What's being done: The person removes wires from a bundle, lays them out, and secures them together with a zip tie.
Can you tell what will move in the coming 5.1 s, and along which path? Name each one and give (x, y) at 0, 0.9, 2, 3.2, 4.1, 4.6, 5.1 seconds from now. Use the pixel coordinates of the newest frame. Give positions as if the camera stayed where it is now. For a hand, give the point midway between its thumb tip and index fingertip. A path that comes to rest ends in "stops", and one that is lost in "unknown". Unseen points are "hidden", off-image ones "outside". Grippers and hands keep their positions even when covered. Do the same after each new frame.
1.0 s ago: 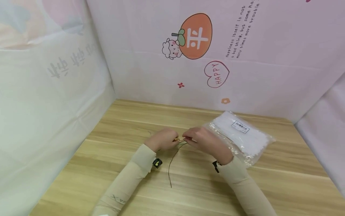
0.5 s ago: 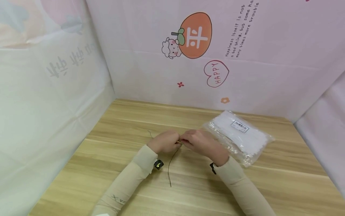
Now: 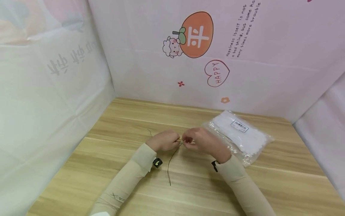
thin yellow wire: (182, 140) (185, 133) (192, 131) (192, 134) (182, 135) (180, 138) (184, 138)
left hand: (180, 144) (173, 138) (163, 138) (177, 140) (157, 134) (156, 135) (160, 134)
right hand: (187, 142) (201, 132) (217, 130) (213, 129) (214, 138) (210, 144) (207, 141)

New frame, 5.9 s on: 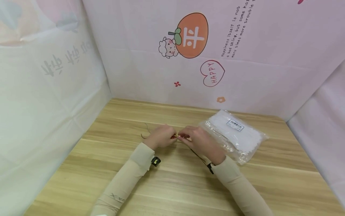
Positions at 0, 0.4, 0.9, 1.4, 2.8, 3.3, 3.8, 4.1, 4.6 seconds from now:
left hand: (178, 140) (181, 141) (180, 142) (181, 141) (172, 134) (166, 126) (159, 124) (156, 124) (153, 127)
right hand: (181, 138) (179, 138) (180, 138) (179, 137) (205, 125) (208, 127) (206, 129) (208, 129) (212, 131)

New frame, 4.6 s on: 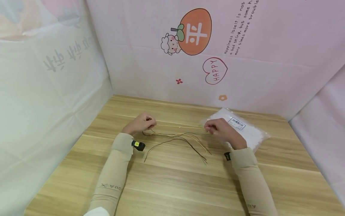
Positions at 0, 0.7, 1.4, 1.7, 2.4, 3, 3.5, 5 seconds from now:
thin yellow wire: (181, 127) (181, 125) (181, 125) (180, 129) (176, 135) stops
left hand: (155, 124) (155, 125) (154, 125) (154, 127) (152, 129) (157, 129) (167, 133) (181, 140)
right hand: (214, 130) (214, 131) (213, 131) (213, 133) (205, 138) (205, 135) (193, 134) (186, 137)

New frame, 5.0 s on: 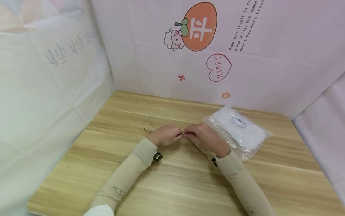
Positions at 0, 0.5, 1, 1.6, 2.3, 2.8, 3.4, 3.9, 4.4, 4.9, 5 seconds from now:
thin brown wire: (183, 133) (184, 131) (189, 124) (191, 124) (185, 122) (183, 124) (180, 131) (175, 132) stops
left hand: (183, 138) (180, 135) (181, 133) (179, 130) (164, 122) (157, 125) (152, 128) (147, 126) (155, 123) (163, 126) (165, 127)
right hand: (188, 135) (193, 131) (205, 124) (210, 123) (214, 124) (216, 127) (214, 131) (211, 134) (205, 134) (203, 132) (202, 130)

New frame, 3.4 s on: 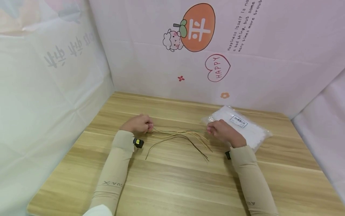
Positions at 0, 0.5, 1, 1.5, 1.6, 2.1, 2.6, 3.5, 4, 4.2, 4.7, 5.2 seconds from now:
thin red wire: hidden hidden hidden hidden hidden (172, 130) (177, 135) (183, 127) (185, 129) (185, 128) stops
left hand: (151, 128) (147, 127) (154, 124) (162, 126) (164, 128) (174, 134) (181, 138) (181, 133) (182, 132) (180, 130) (170, 125) (166, 125)
right hand: (214, 131) (211, 134) (205, 135) (203, 132) (202, 131) (189, 133) (180, 137) (191, 130) (194, 130) (197, 129) (200, 129) (210, 127)

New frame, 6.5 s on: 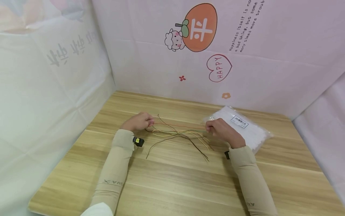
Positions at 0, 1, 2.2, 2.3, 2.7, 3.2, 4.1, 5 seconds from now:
thin red wire: hidden hidden (179, 134) (179, 134) (179, 134) (185, 129) (185, 125) (180, 122)
left hand: (154, 124) (154, 124) (183, 138) (183, 138) (182, 138) (187, 134) (183, 133) (163, 123)
right hand: (215, 131) (208, 134) (182, 135) (182, 136) (182, 135) (190, 131) (189, 130) (199, 128)

